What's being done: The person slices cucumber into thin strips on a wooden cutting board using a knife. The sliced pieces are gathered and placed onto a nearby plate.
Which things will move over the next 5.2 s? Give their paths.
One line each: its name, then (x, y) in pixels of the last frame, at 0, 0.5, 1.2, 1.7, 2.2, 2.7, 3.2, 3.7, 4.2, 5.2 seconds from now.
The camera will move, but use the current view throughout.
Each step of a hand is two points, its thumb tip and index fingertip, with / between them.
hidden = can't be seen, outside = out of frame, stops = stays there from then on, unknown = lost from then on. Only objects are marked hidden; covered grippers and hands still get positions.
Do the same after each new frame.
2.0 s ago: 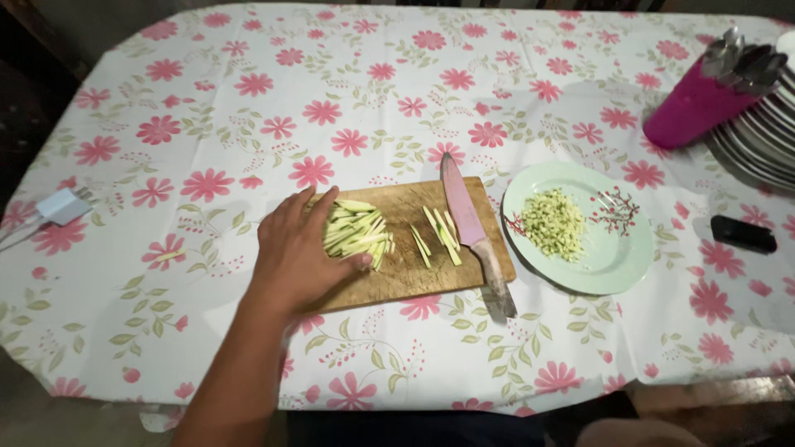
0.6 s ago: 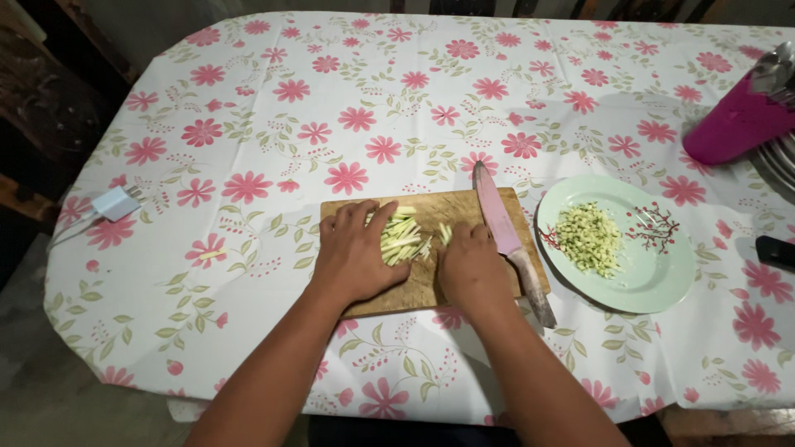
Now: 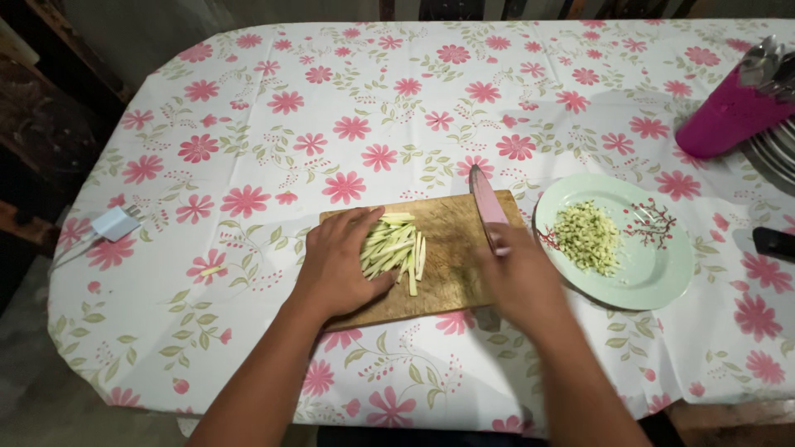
kitchen knife with pink blade: (498, 232) (502, 254) (452, 271) (506, 269) (520, 255) (501, 256) (510, 250) (486, 241) (497, 247) (493, 255)
left hand: (391, 277)/(377, 211) (392, 260)/(389, 253) (393, 264)/(384, 262) (475, 266)/(467, 263) (468, 270)/(472, 258) (463, 269)/(474, 260) (460, 268)/(474, 259) (461, 268)/(474, 259) (461, 268)/(463, 261) (458, 269)/(466, 259)
right hand: (481, 252)/(491, 233) (505, 282)/(522, 266) (452, 300)/(455, 264) (502, 287)/(505, 267) (525, 290)/(528, 251) (506, 287)/(507, 248) (519, 284)/(522, 253) (495, 278)/(494, 241) (511, 282)/(512, 245) (510, 294)/(508, 255)

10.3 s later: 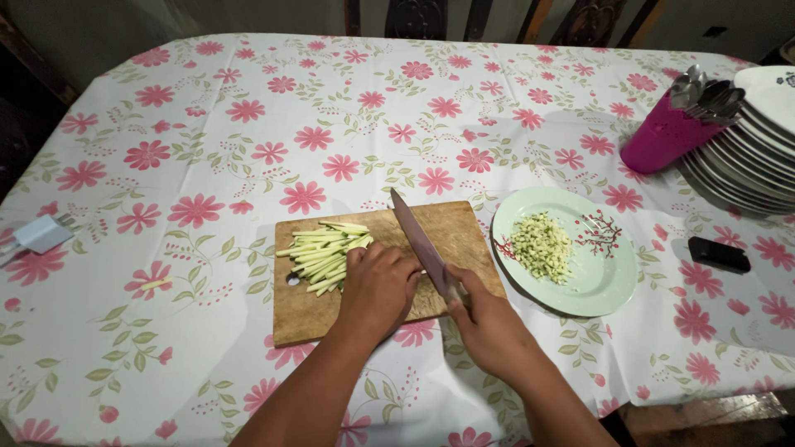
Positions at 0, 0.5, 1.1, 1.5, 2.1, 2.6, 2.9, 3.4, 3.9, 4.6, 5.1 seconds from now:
right hand: (452, 302)/(451, 267) (456, 313)/(455, 272) (447, 300)/(447, 265) (458, 310)/(455, 267) (442, 290)/(442, 254) (455, 306)/(453, 269) (449, 308)/(446, 268) (450, 302)/(449, 265) (454, 310)/(450, 267) (453, 300)/(453, 264) (449, 310)/(446, 269)

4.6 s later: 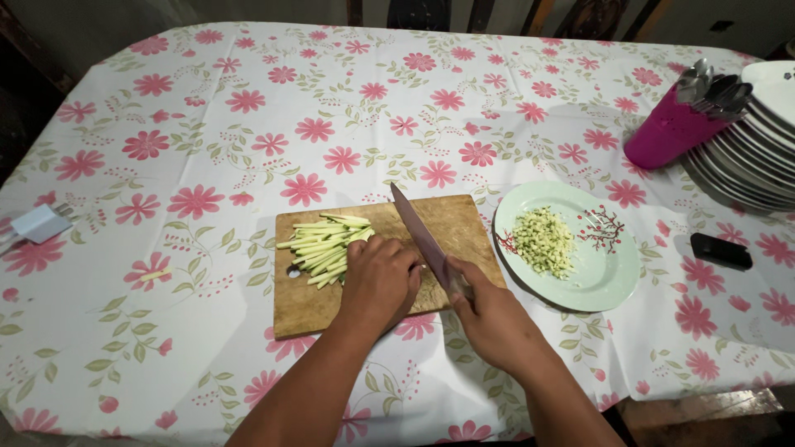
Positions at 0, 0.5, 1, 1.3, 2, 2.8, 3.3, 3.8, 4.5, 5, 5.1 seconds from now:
left hand: (417, 272)/(415, 264) (420, 271)/(415, 267) (418, 271)/(413, 266) (418, 271)/(415, 263) (418, 272)/(413, 265) (422, 270)/(418, 267) (420, 271)/(416, 265) (421, 270)/(417, 269) (419, 269)/(415, 264) (381, 276)/(370, 276) (389, 288)/(374, 287)

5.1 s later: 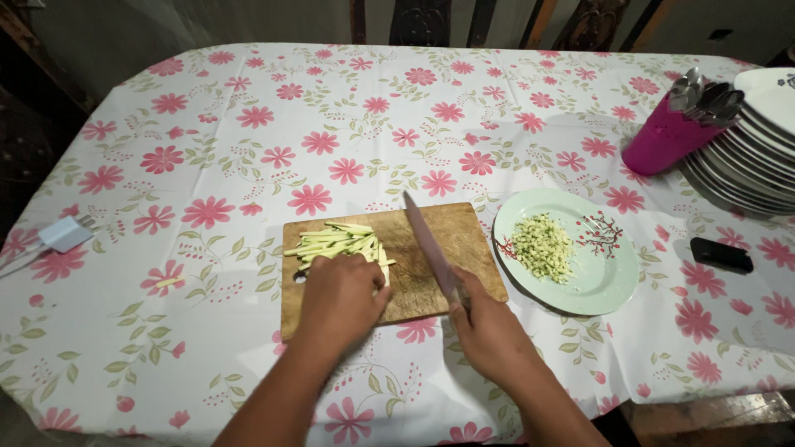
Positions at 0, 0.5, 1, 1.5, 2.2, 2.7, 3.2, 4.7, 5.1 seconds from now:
thin cucumber strip: (385, 263) (387, 263) (417, 259) (426, 272) (426, 272) (425, 272) hidden hidden (424, 273)
left hand: (391, 291)/(376, 290) (385, 271)/(380, 260) (416, 264)/(411, 259) (426, 278)/(423, 274) (424, 277)/(425, 271) stops

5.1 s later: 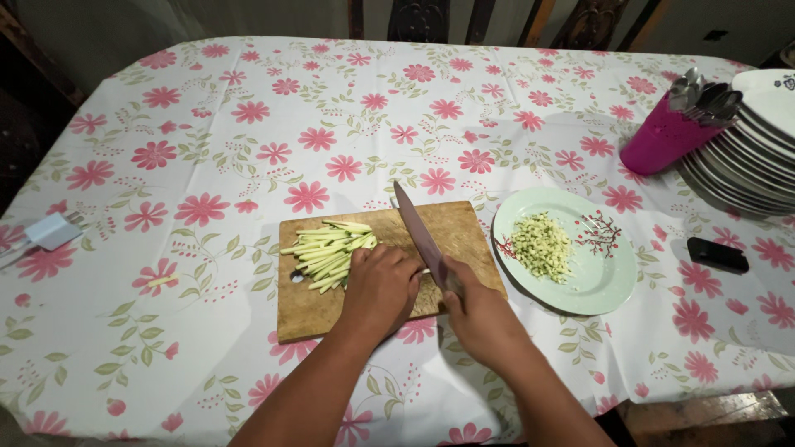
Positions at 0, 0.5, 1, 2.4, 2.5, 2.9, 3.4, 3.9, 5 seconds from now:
right hand: (448, 293)/(448, 256) (461, 304)/(458, 266) (450, 301)/(449, 262) (444, 293)/(443, 256) (447, 291)/(446, 253) (458, 302)/(458, 264) (449, 295)/(447, 256) (457, 298)/(456, 263) (446, 292)/(447, 254)

